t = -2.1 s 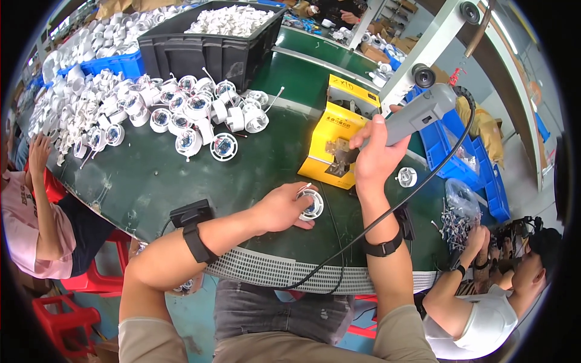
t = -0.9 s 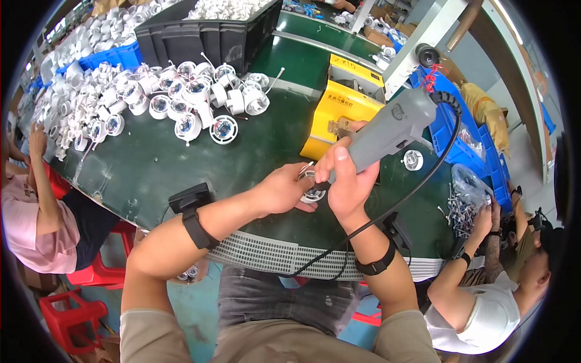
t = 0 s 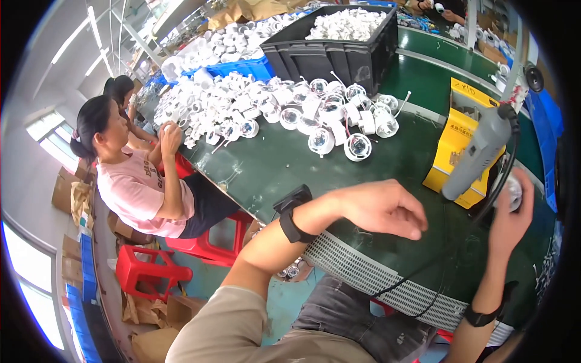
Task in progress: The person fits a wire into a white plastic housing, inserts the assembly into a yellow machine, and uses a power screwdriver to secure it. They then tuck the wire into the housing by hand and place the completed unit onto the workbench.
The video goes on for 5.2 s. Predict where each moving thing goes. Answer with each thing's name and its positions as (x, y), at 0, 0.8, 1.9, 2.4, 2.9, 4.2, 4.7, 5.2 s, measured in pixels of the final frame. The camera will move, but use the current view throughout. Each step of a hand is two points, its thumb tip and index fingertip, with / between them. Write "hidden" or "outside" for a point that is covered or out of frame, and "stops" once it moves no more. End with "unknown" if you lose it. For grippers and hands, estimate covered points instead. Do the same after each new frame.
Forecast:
grey power screwdriver: (478, 150) (478, 150) (478, 150) (478, 150) (478, 150) (478, 150) (478, 150) (539, 143)
white round plastic housing: (511, 193) (422, 210) (423, 218) (427, 211) (434, 212) (439, 210) (433, 223) (422, 218)
left hand: (414, 235)/(418, 226) (427, 238)/(438, 191) (424, 181)/(432, 209) (417, 167)/(431, 200) (420, 180)/(434, 193) (420, 187)/(443, 175) (441, 223)/(453, 206) (428, 217)/(433, 210)
right hand: (507, 186)/(512, 176) (441, 214)/(444, 206) (438, 227)/(436, 229) (423, 229)/(427, 228) (437, 211)/(442, 202) (431, 214)/(449, 196) (462, 190)/(479, 173) (507, 132)/(520, 112)

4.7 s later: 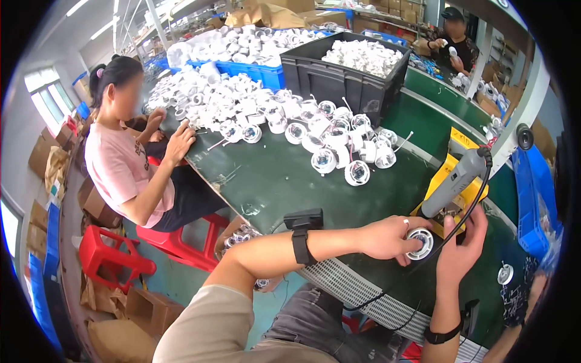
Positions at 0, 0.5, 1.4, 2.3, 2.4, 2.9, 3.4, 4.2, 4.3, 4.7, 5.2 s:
grey power screwdriver: (456, 181) (514, 185) (510, 180) (485, 206) (485, 206) (484, 206) (487, 210) (481, 202) (467, 195) (463, 202) (464, 181)
white round plastic housing: (418, 243) (403, 242) (403, 241) (405, 239) (407, 239) (407, 240) (406, 238) (402, 236) hidden hidden hidden
left hand: (422, 246)/(432, 232) (409, 240)/(412, 235) (407, 239)/(411, 234) (410, 235)/(413, 232) (410, 236)/(413, 232) (410, 235)/(414, 235) (405, 248)/(415, 238) (406, 243)/(414, 233) (403, 238)/(408, 227) (393, 221)/(401, 215) (342, 154)/(352, 126)
right hand: (444, 219)/(460, 206) (490, 176)/(503, 161) (485, 176)/(492, 168) (459, 204)/(467, 187) unknown

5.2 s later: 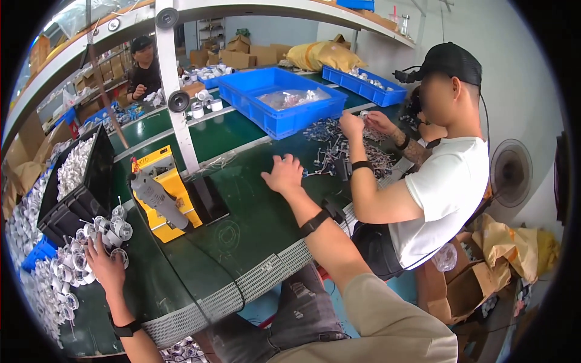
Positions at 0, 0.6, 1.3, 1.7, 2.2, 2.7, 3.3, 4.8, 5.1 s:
white round plastic housing: hidden hidden (173, 269) (187, 263) (188, 259) (193, 254) (193, 248) (183, 264) (184, 263)
left hand: (113, 255)/(97, 234) (156, 258)/(174, 251) (175, 285)/(174, 258) (163, 260)/(177, 239) (159, 247)/(179, 235) (163, 247)/(180, 231) (168, 253)/(174, 233) (182, 260)/(185, 249) (181, 260)/(184, 249)
right hand: (267, 171)/(277, 155) (175, 274)/(161, 252) (185, 262)/(184, 258) (197, 257)/(204, 257) (192, 257)/(205, 258) (195, 242)/(203, 251) (198, 240)/(192, 234) (179, 310)/(151, 288) (181, 318)/(155, 304)

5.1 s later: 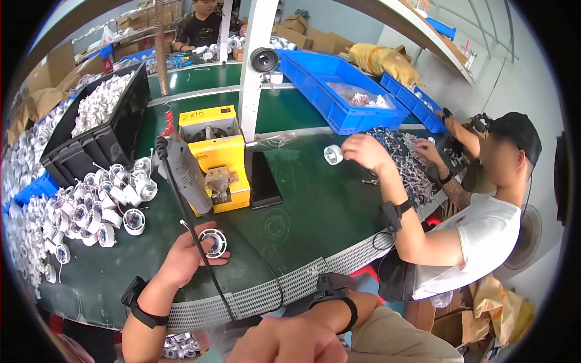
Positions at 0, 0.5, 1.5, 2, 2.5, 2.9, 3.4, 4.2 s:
grey power screwdriver: (184, 174) (195, 166) (237, 136) (209, 187) (203, 191) (210, 182) (188, 177) (188, 177)
white round plastic housing: (212, 242) (215, 238) (215, 234) (215, 234) (215, 233) (178, 224) hidden hidden
white round plastic housing: (333, 154) (333, 154) (333, 154) (333, 154) (333, 154) (333, 154) (329, 165) (206, 250)
left hand: (212, 240)/(215, 226) (215, 232)/(222, 223) (214, 230)/(221, 221) (213, 230)/(221, 222) (213, 229)/(222, 220) (170, 223)/(169, 215) (188, 246)/(188, 247) (180, 243)/(193, 237)
right hand: (286, 358)/(247, 343) (204, 197)/(221, 153) (232, 141)/(239, 126) (216, 189)/(220, 166) (212, 192)/(214, 174) (223, 193)/(233, 160) (320, 168)/(330, 162) (220, 240)/(218, 240)

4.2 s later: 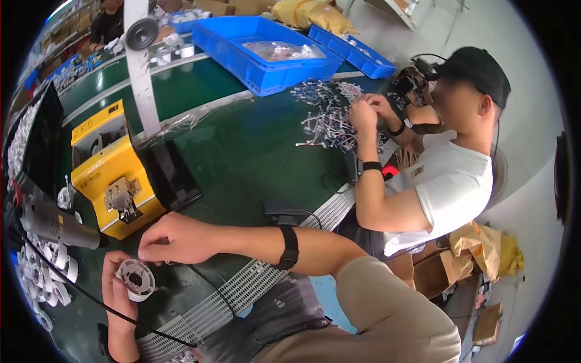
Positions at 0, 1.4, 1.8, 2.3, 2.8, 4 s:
grey power screwdriver: (56, 224) (56, 224) (56, 224) (56, 224) (50, 196) (57, 266)
white round plastic housing: (136, 279) (138, 253) (151, 254) (161, 249) (167, 252) (158, 246)
left hand: (109, 279)/(127, 262) (121, 262)/(123, 237) (134, 264)/(136, 235) (155, 257)/(147, 227) (159, 255)/(160, 239) (149, 248)/(150, 234)
right hand: (148, 260)/(148, 259) (158, 246)/(150, 243) (161, 257)/(153, 246) (164, 249)/(149, 225) (103, 156)/(117, 109) (111, 209)/(113, 168)

